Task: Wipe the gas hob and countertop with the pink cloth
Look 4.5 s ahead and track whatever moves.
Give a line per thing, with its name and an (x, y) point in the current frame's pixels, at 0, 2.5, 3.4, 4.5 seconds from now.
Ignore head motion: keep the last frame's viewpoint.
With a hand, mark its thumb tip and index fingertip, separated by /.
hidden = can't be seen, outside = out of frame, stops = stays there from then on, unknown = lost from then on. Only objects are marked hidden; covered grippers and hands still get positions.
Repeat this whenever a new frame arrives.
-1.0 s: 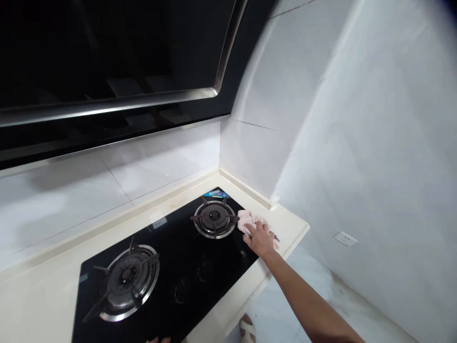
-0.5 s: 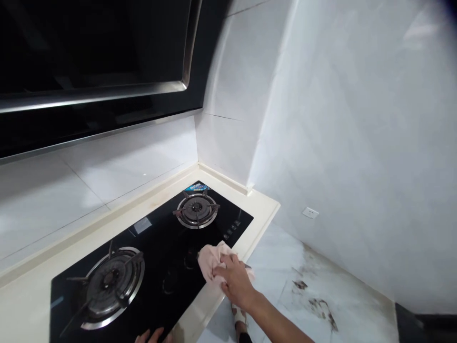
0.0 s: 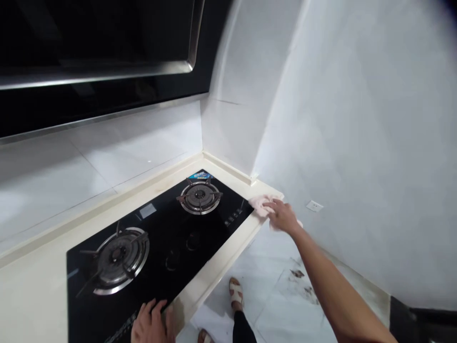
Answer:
pink cloth: (266, 208) (180, 238) (154, 331) (199, 249)
right hand: (269, 217)/(262, 210) (182, 230)/(184, 230) (192, 316)/(179, 305) (212, 230)/(207, 232)

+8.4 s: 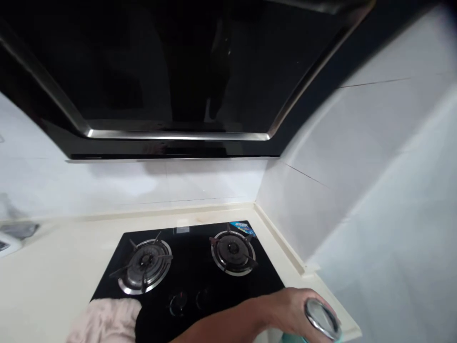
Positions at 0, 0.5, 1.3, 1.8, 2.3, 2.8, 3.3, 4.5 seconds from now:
teal thermos flask with flip top: hidden hidden (274, 323) (292, 309) (328, 289) (324, 284) (322, 283) hidden
teal thermos cup lid: (319, 322) (310, 315) (277, 292) (253, 261) (274, 309) (286, 305) (292, 304) (297, 282)
left hand: outside/(334, 317) outside/(317, 301) (290, 309)/(284, 273) (259, 260)/(247, 257) (279, 315)/(273, 299) (292, 314)/(283, 295) (301, 316)/(288, 294) (299, 300)/(293, 273)

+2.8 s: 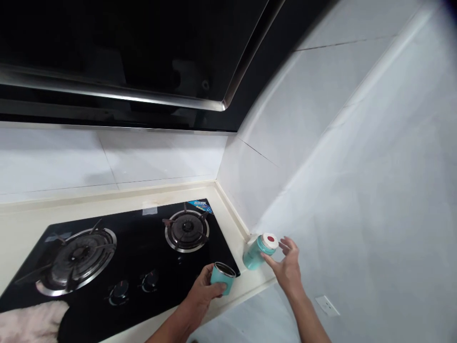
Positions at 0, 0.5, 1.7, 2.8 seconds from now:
teal thermos flask with flip top: (259, 252) (258, 251) hidden (275, 260)
teal thermos cup lid: (223, 278) (228, 276) (239, 253) (244, 252)
left hand: (225, 287)/(223, 269) (233, 286)/(227, 267) (238, 269)/(236, 246) (244, 263)/(240, 244)
right hand: (262, 252)/(280, 236) (261, 244)/(267, 239) unknown

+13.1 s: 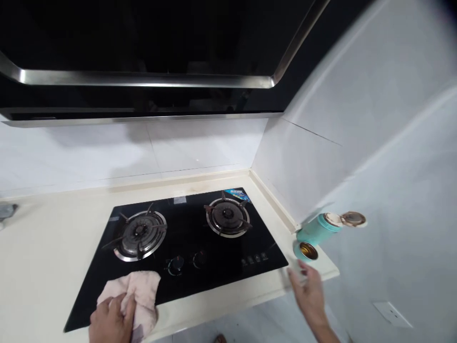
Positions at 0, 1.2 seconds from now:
pink cloth: (134, 297) (251, 256)
left hand: (133, 302)/(134, 298) (90, 305)/(93, 294)
right hand: (289, 268)/(295, 261) (246, 242)/(253, 233)

